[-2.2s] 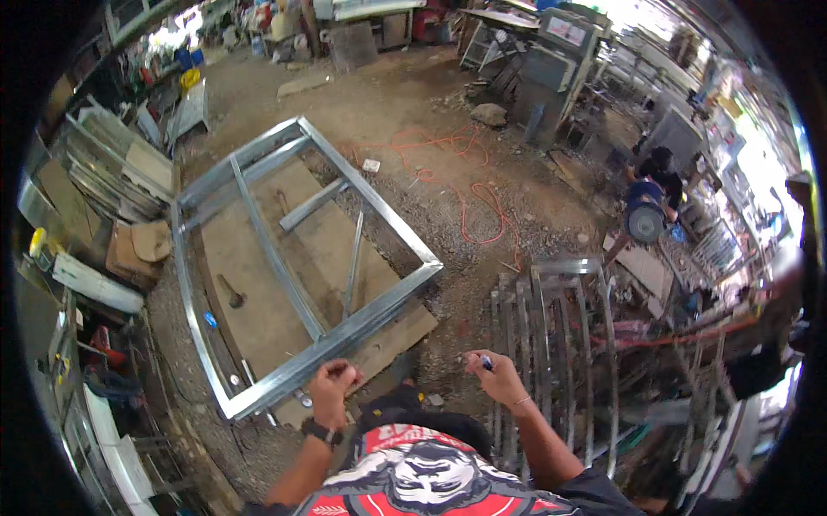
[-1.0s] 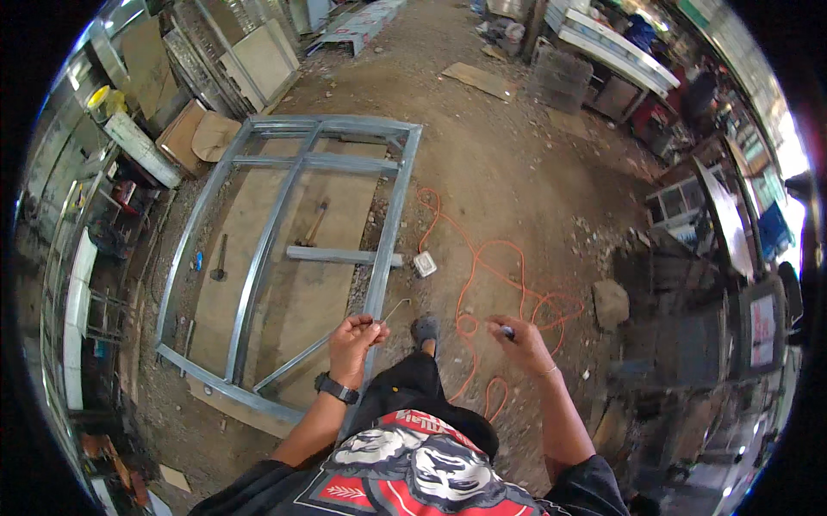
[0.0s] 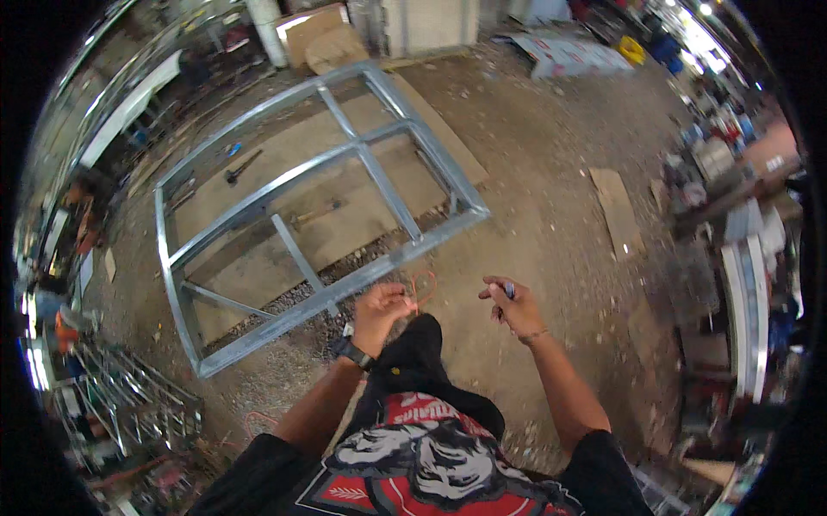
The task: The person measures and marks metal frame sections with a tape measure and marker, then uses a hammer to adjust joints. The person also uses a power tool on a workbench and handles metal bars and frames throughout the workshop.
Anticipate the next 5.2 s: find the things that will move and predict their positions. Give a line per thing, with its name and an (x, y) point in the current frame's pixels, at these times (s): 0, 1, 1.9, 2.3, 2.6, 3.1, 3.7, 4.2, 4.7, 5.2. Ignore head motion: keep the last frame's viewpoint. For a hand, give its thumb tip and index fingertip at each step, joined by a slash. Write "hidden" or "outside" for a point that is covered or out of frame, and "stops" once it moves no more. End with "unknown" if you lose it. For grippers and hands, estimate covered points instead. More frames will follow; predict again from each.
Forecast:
white marker pen: (509, 290) (517, 121) (495, 99) (459, 81) (434, 90) (411, 105) (407, 110) (409, 113) (412, 111) (396, 124)
small flat metal strip: (421, 299) (499, 134) (484, 105) (454, 89) (421, 99) (393, 107) (398, 117) (399, 120) (398, 117) (390, 133)
left hand: (408, 301)/(405, 289) (487, 136)/(481, 134) (494, 221)/(490, 235) (502, 212)/(502, 232) (486, 212)/(490, 236) (465, 224)/(472, 245) (475, 229)/(480, 247) (474, 233)/(479, 247) (471, 229)/(476, 248) (431, 144)/(427, 155)
right hand: (493, 284)/(486, 281) (510, 128)/(511, 132) (490, 105)/(491, 105) (460, 92)/(458, 92) (425, 98)/(426, 98) (400, 109)/(400, 109) (404, 115)/(405, 115) (404, 118)/(406, 118) (403, 116)/(405, 116) (394, 131)/(395, 132)

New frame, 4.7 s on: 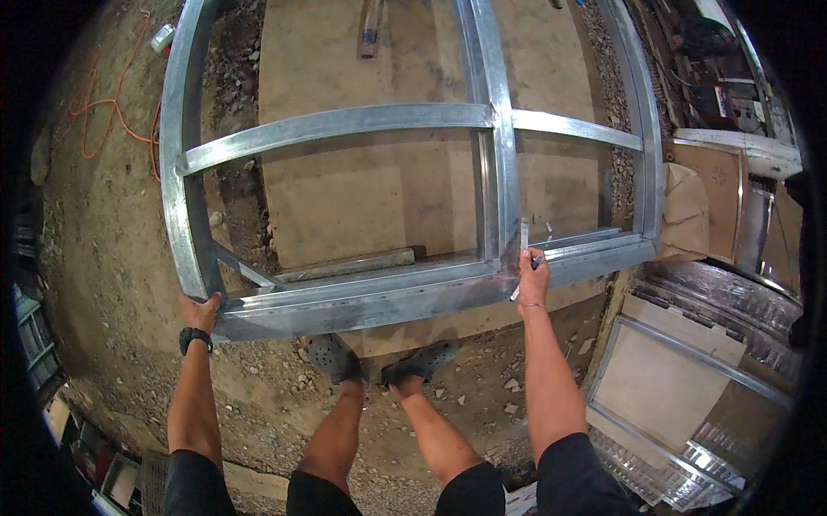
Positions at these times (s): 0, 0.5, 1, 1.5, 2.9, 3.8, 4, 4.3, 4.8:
white marker pen: (527, 276) (507, 222) (467, 218) (455, 193) (514, 340) (494, 222) (494, 181) (482, 171) (484, 179)
small flat metal strip: (525, 236) (489, 199) (459, 198) (450, 182) hidden hidden (488, 168) (472, 160) (482, 165)
left hand: (217, 295)/(188, 289) (420, 288)/(402, 268) (405, 283)/(395, 262) (394, 261)/(380, 249) (465, 140)/(467, 146) (464, 133)/(470, 138) (469, 141)/(471, 144) (461, 140)/(466, 143) (457, 154)/(458, 144)
right hand: (523, 250)/(521, 255) (490, 211)/(488, 214) (458, 208)/(458, 208) (450, 195)/(449, 194) (530, 309)/(526, 298) (486, 212)/(495, 208) (486, 176)/(501, 178) (478, 169)/(494, 163) (481, 173)/(491, 167)

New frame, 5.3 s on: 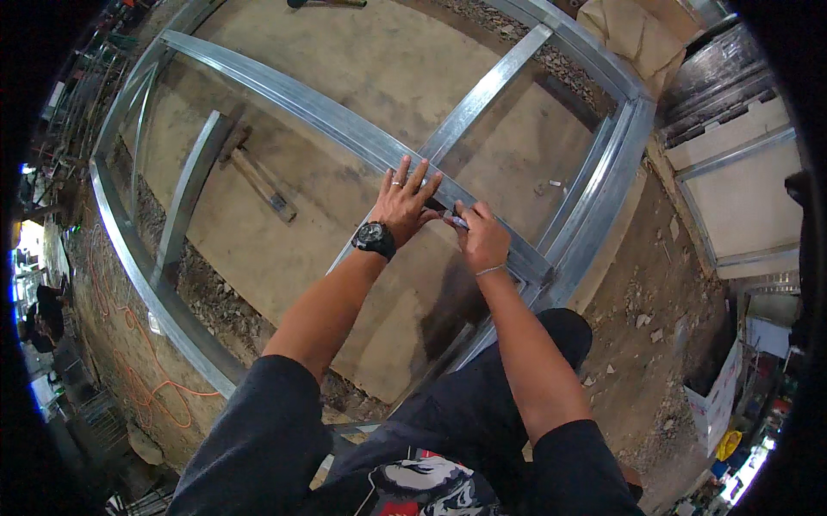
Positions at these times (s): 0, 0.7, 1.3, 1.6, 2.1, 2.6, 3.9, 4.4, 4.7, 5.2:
white marker pen: (459, 223) (463, 226) (461, 227) (515, 249) (513, 300) (506, 497) (489, 230) (482, 235) stops
right hand: (458, 222)/(457, 207) (453, 225)/(468, 202) (455, 227)/(469, 201) (496, 213)/(499, 225) (511, 296)/(488, 279) outside (466, 214)/(473, 216) stops

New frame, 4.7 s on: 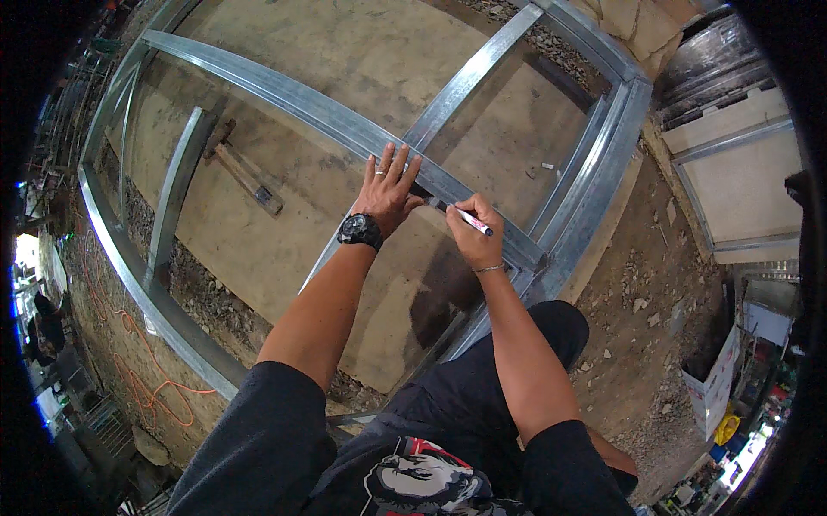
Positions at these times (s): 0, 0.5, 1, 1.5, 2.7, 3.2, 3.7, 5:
white marker pen: (472, 222) (473, 221) (435, 224) (442, 230) (472, 234) (476, 236) (477, 233) (487, 243)
small flat metal strip: (433, 202) (433, 201) hidden hidden (456, 212) (456, 214) (454, 214) (461, 220)
right hand: (450, 208)/(461, 212) (454, 205)/(462, 208) (432, 209)/(432, 198) (442, 215)/(440, 207) (463, 226)/(470, 216) (463, 226)/(473, 217) (459, 227)/(475, 218) (473, 237)/(488, 221)

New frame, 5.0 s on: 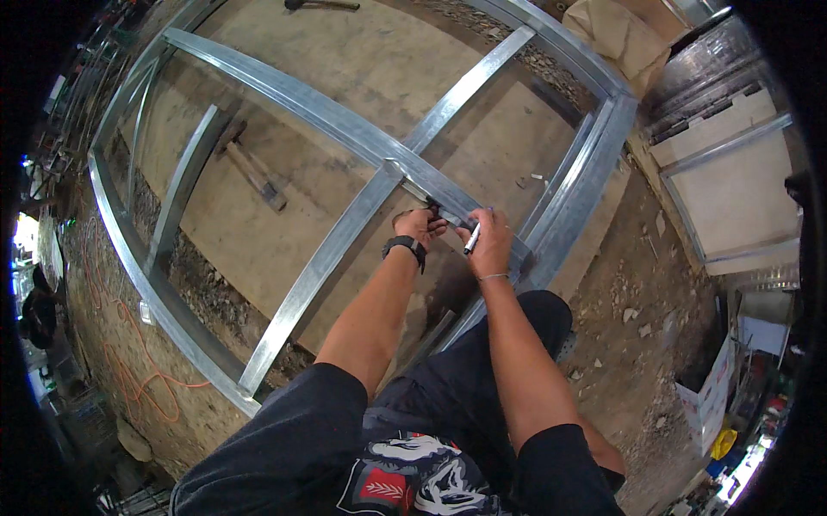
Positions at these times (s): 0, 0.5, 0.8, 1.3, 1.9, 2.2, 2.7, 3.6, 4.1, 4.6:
white marker pen: (474, 236) (478, 232) (495, 233) (485, 234) (485, 233) (483, 232) (563, 276) (558, 275) (556, 271) (521, 238)
small flat metal strip: (450, 217) (445, 214) (443, 212) (441, 213) (443, 212) (442, 212) (457, 220) (468, 230) stops
left hand: (429, 211)/(432, 211) (422, 205)/(426, 206) (421, 207)/(425, 205) (420, 207)/(423, 206) (420, 206)/(424, 206) (421, 207)/(423, 206) (441, 212)/(442, 215) (450, 223)/(453, 221) stops
right hand: (461, 231)/(475, 215) (464, 218)/(478, 209) (478, 217)/(478, 221) (468, 222)/(471, 223) (468, 222)/(471, 224) (469, 222)/(472, 224) (554, 255)/(549, 252) (551, 255)/(546, 252) (546, 253)/(541, 249) (505, 235)/(504, 234)

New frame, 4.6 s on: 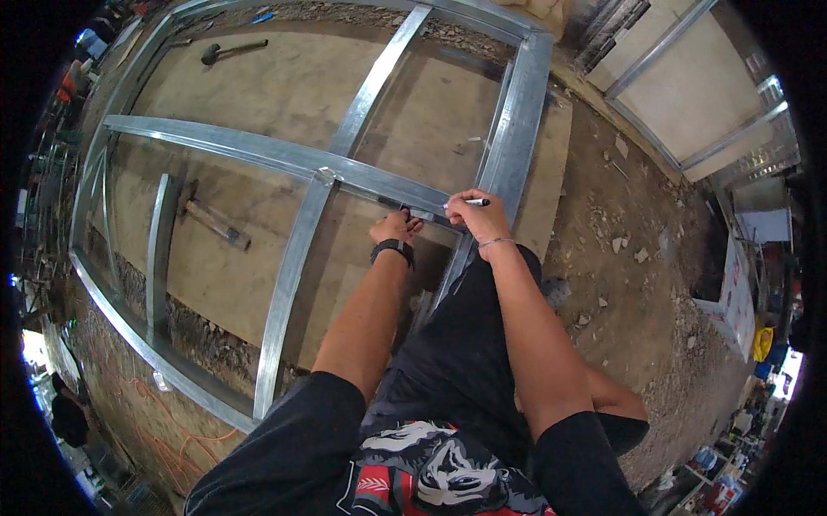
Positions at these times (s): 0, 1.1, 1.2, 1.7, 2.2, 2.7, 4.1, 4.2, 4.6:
white marker pen: (468, 203) (464, 205) (462, 205) (523, 219) (518, 219) stops
small flat metal strip: (421, 214) (421, 215) (419, 214) (448, 225) (452, 226) stops
left hand: (401, 212)/(404, 210) (401, 211)/(404, 210) (400, 212)/(403, 210) (428, 222)/(426, 221) (434, 224)/(429, 223) (433, 224)/(429, 224) (443, 223)/(441, 229) stops
right hand: (451, 205)/(450, 204) (449, 209)/(449, 209) (448, 210)/(447, 209) (507, 205)/(505, 204) (502, 209)/(501, 207) (499, 207)/(499, 205) (505, 204)/(503, 201) stops

